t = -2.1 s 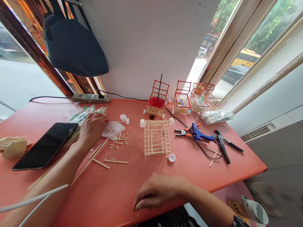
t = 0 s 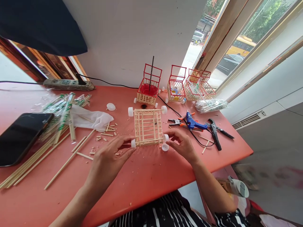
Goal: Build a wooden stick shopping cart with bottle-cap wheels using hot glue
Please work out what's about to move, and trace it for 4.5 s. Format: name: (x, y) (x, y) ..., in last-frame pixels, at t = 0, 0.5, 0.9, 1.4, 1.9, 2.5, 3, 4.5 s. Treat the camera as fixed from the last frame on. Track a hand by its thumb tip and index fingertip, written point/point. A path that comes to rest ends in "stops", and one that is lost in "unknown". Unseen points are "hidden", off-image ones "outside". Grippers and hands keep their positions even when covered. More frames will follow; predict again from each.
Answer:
wooden axle with two white bottle-cap wheels: (150, 141) (149, 141) (149, 142) (149, 142) (149, 142) (150, 142) (149, 143) (143, 143)
left hand: (134, 147)/(135, 139) (132, 147)/(134, 139) (132, 148)/(133, 140) (133, 147)/(133, 140) (133, 147)/(134, 140) (134, 147)/(134, 141) (134, 148)/(134, 141) (128, 149)/(124, 136)
right hand: (165, 141)/(164, 134) (165, 142)/(164, 134) (165, 143)/(164, 134) (165, 143)/(164, 135) (165, 143)/(164, 135) (165, 143)/(164, 135) (165, 143)/(164, 136) (193, 124)/(193, 119)

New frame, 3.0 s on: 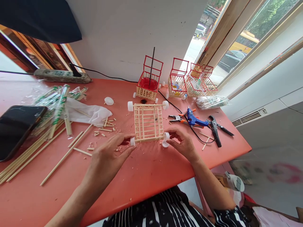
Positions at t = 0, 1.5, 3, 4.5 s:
wooden axle with two white bottle-cap wheels: (150, 139) (143, 139) (126, 115) (96, 105)
blue hot glue gun: (192, 119) (192, 119) (200, 129) (167, 157)
left hand: (134, 144)/(134, 137) (128, 145)/(123, 132) (121, 130)/(123, 132) (94, 120)/(99, 124)
right hand: (166, 140)/(165, 132) (194, 121)/(194, 116) (193, 136)/(187, 134) (167, 164)/(167, 166)

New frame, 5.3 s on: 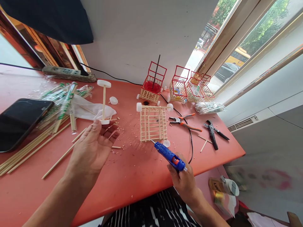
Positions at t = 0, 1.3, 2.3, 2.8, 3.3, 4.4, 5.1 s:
blue hot glue gun: (169, 156) (178, 155) stops
right hand: (169, 162)/(168, 163) (176, 160)/(175, 162) (177, 160)/(176, 163) (177, 160)/(176, 162) (178, 160)/(176, 162) (179, 160)/(178, 163) (179, 159)/(177, 159)

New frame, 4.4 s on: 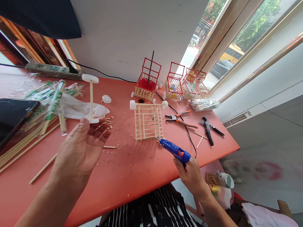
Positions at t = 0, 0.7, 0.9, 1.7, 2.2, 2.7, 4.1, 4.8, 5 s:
blue hot glue gun: (175, 151) (176, 150) (180, 148) (161, 150) stops
left hand: (86, 119)/(95, 119) (87, 118)/(95, 118) (86, 116)/(94, 118) (85, 114)/(91, 118) stops
right hand: (175, 157)/(174, 160) (175, 156)/(173, 156) (178, 154)/(175, 157) (162, 156)/(162, 159) (162, 157)/(163, 160) (162, 157)/(162, 159) stops

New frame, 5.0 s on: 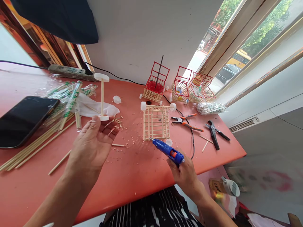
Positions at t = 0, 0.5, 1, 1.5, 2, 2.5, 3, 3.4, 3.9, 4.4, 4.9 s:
wooden axle with two white bottle-cap wheels: (103, 98) (102, 98) (101, 98) (101, 98) (101, 98) (99, 96) (96, 96) (97, 97) stops
blue hot glue gun: (168, 151) (168, 152) (169, 152) (169, 153) (168, 152) (174, 150) (193, 148) (185, 150) stops
left hand: (98, 116)/(105, 118) (98, 115)/(104, 117) (96, 116)/(102, 117) (97, 115)/(101, 118) (95, 116)/(102, 118) (94, 116)/(101, 117) (91, 116)/(100, 116) (92, 116)/(102, 117) stops
right hand: (169, 158)/(168, 158) (168, 158)/(168, 159) (169, 158)/(169, 159) (170, 159)/(170, 161) (169, 158)/(170, 160) (172, 157)/(170, 159) (190, 155)/(185, 154) (186, 156)/(183, 158) stops

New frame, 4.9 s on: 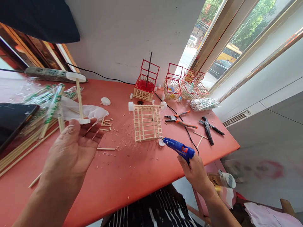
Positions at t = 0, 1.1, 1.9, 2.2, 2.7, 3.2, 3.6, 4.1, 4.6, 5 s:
wooden axle with two white bottle-cap wheels: (80, 100) (79, 99) (78, 99) (77, 99) (77, 99) (77, 98) (73, 97) (74, 97) stops
blue hot glue gun: (178, 148) (179, 147) (178, 145) (179, 146) (179, 147) (180, 147) (208, 151) (180, 145) (166, 152) (162, 150)
left hand: (76, 119)/(86, 119) (72, 118)/(85, 121) (72, 119)/(84, 119) (72, 118)/(82, 120) (72, 118)/(82, 120) (71, 118)/(84, 120) (72, 116)/(81, 119) (70, 114)/(81, 120) (72, 114)/(80, 120) (71, 117)/(81, 119)
right hand: (179, 154)/(178, 155) (180, 153)/(179, 155) (179, 150)/(179, 154) (179, 151)/(181, 156) (180, 153)/(180, 155) (180, 153)/(180, 157) (194, 153)/(190, 150) (180, 151)/(179, 154) (168, 158)/(169, 160) (164, 156)/(165, 158)

